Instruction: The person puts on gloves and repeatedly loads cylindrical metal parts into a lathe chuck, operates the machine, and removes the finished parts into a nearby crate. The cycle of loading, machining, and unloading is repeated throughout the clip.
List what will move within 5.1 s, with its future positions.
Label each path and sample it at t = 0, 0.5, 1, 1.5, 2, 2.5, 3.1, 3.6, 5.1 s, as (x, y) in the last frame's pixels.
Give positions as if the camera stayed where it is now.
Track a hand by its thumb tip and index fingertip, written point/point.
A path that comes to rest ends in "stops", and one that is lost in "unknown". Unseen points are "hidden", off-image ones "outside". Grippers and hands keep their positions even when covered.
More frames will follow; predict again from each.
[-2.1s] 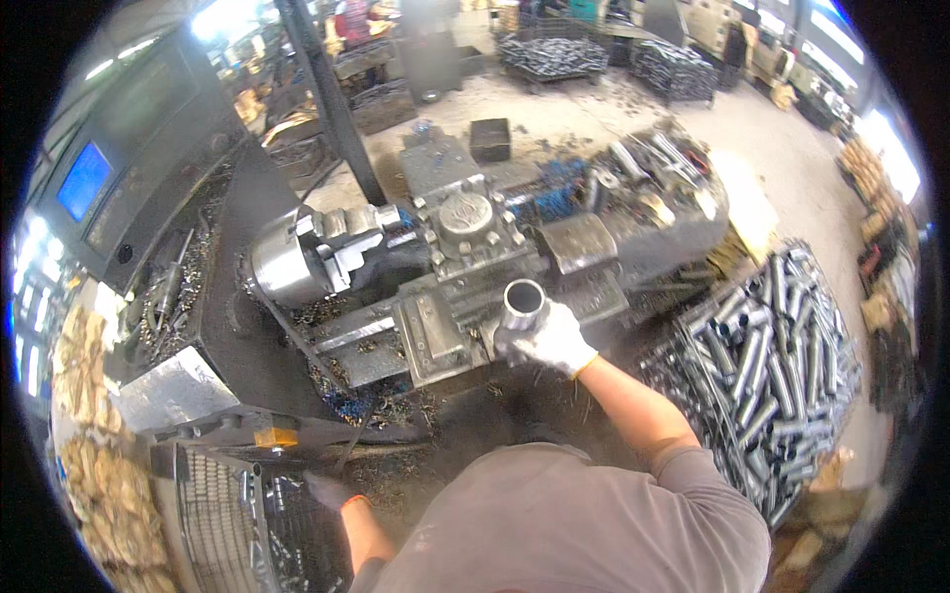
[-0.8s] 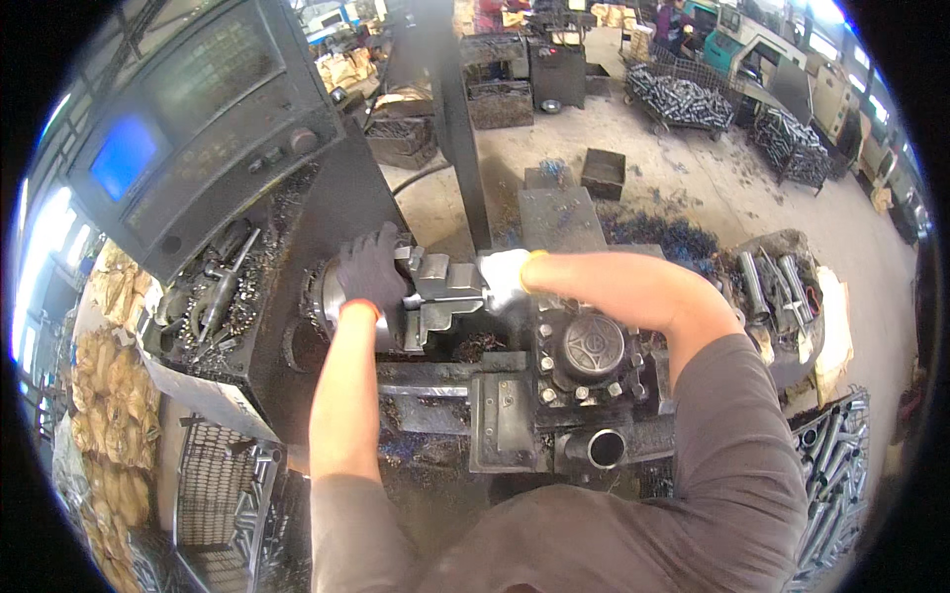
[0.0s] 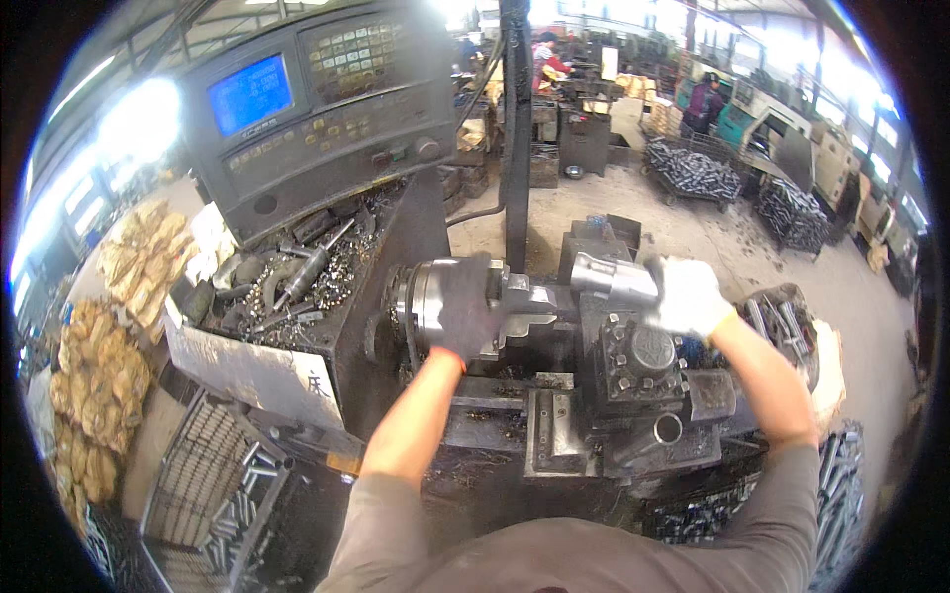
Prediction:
hollow steel tube: (653, 436) (653, 436) (653, 436) (653, 436) (649, 426) (511, 454) (585, 261) (552, 306) (570, 307)
hollow steel tube: (623, 280) (548, 453) (805, 540) hidden hidden hidden hidden hidden hidden
split metal sleeve half: (594, 270) (551, 424) (577, 447) (577, 447) (577, 447) (568, 437) (557, 252) hidden hidden
split metal sleeve half: (591, 283) hidden hidden hidden (534, 486) (494, 454) (553, 270) hidden hidden
left hand: (508, 306)/(489, 258) (537, 421)/(550, 423) (531, 417)/(521, 400) (569, 413)/(553, 395) (524, 452)/(543, 456) (496, 413)/(518, 421) (495, 366)/(495, 339) (339, 492)/(355, 479) (433, 214)/(408, 197)
right hand: (645, 319)/(653, 275) (544, 484)/(546, 481) (798, 545)/(784, 552) (834, 479)/(838, 476) (622, 446)/(649, 424) (564, 451)/(572, 427) (590, 290)/(583, 249) (571, 332)/(568, 307) (565, 471)/(547, 451)

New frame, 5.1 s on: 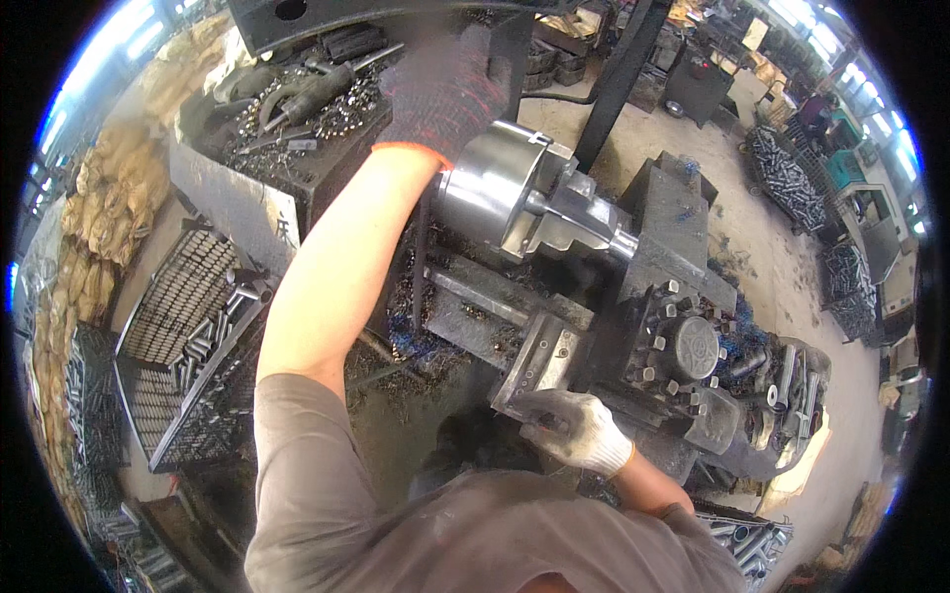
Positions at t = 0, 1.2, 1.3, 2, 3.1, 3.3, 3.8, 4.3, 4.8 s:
left hand: (500, 65)/(476, 37) (398, 572)/(400, 571) (404, 592)/(410, 590) outside outside outside unknown
right hand: (526, 433)/(518, 400) (410, 469)/(398, 453) (392, 482)/(380, 466) outside outside outside outside unknown

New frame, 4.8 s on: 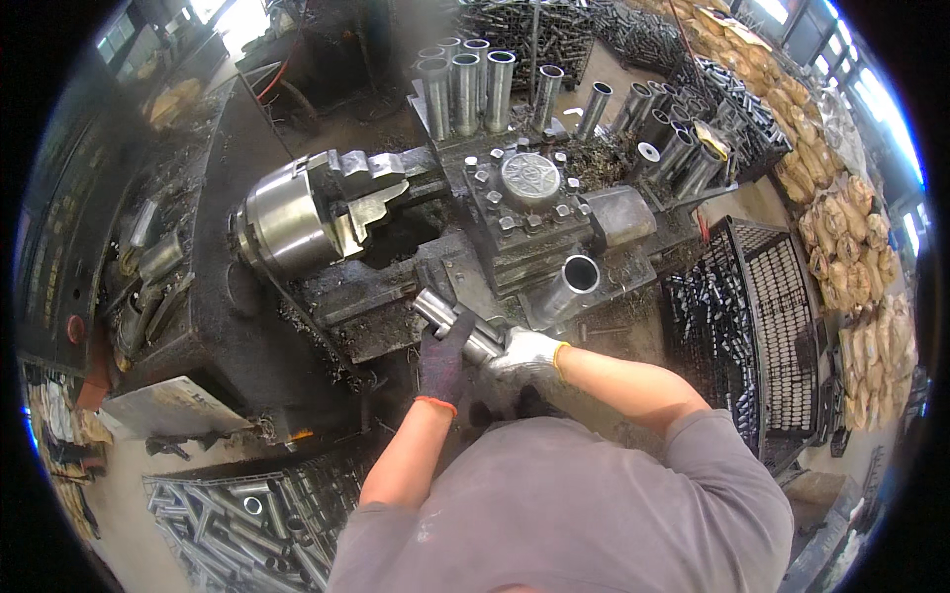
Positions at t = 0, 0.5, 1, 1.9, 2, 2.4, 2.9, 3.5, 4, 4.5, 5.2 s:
hollow steel tube: (463, 328) (621, 319) (570, 287) (568, 284) (568, 284) (568, 284) (568, 284) (568, 284) (568, 284) (514, 401) outside
hollow steel tube: (566, 291) (566, 291) (442, 357) (403, 160) (419, 129) (420, 180) (416, 173) (420, 170) (420, 170) (420, 170) hidden
split metal sleeve half: (438, 307) (481, 306) (477, 303) (356, 157) (386, 135) hidden hidden hidden hidden hidden hidden
split metal sleeve half: (432, 317) (481, 355) (419, 377) (356, 183) (391, 151) hidden hidden hidden hidden hidden hidden
left hand: (460, 316)/(454, 312) (489, 333)/(469, 306) (390, 340)/(414, 325) (351, 280)/(344, 248) (354, 318)/(352, 300) (305, 455)/(314, 445) (288, 459)/(296, 446) (121, 283)/(88, 279) (410, 426)/(395, 422) (525, 546)/(520, 548) (639, 523)/(641, 522)
right hand: (488, 375)/(506, 364) (585, 354)/(571, 298) (557, 329)/(553, 301) (439, 191)/(409, 132) (454, 144)/(427, 110) (447, 198)/(437, 176) (426, 192)/(417, 169) (628, 212)/(624, 189) (597, 303)/(592, 255) (505, 405)/(489, 377) outside

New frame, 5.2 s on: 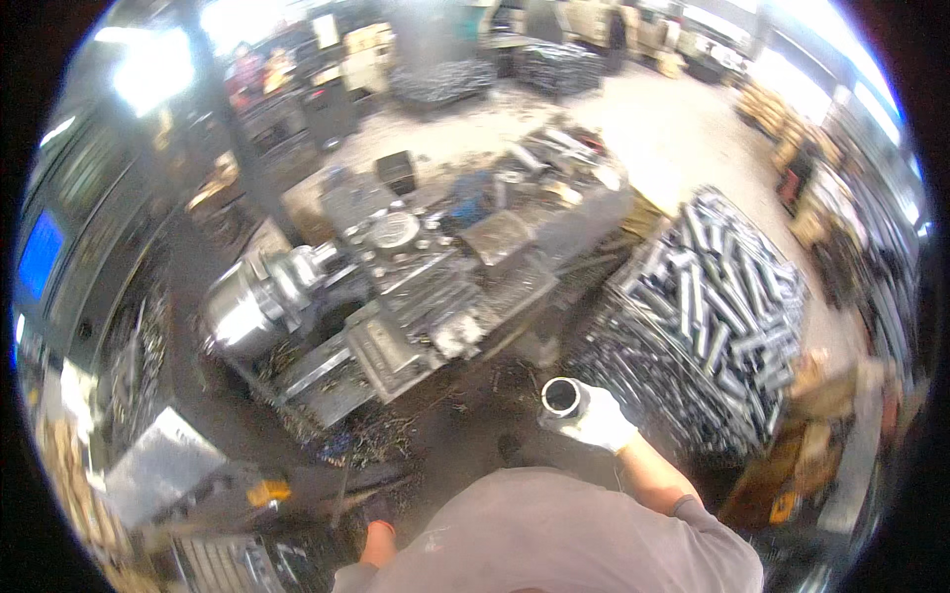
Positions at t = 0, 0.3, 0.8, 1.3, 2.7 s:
hollow steel tube: (321, 256) (321, 256) (321, 256) (321, 256) (347, 226)
hollow steel tube: (561, 402) (517, 320) (449, 300) stops
left hand: (387, 494)/(380, 489) (351, 532)/(334, 535) (288, 517)/(278, 525) (318, 459)/(313, 452) (253, 271)/(229, 258)
right hand: (548, 419)/(556, 387) (508, 352)/(505, 318) (445, 332)/(445, 302) (461, 228)/(452, 209) (374, 219)/(367, 206)

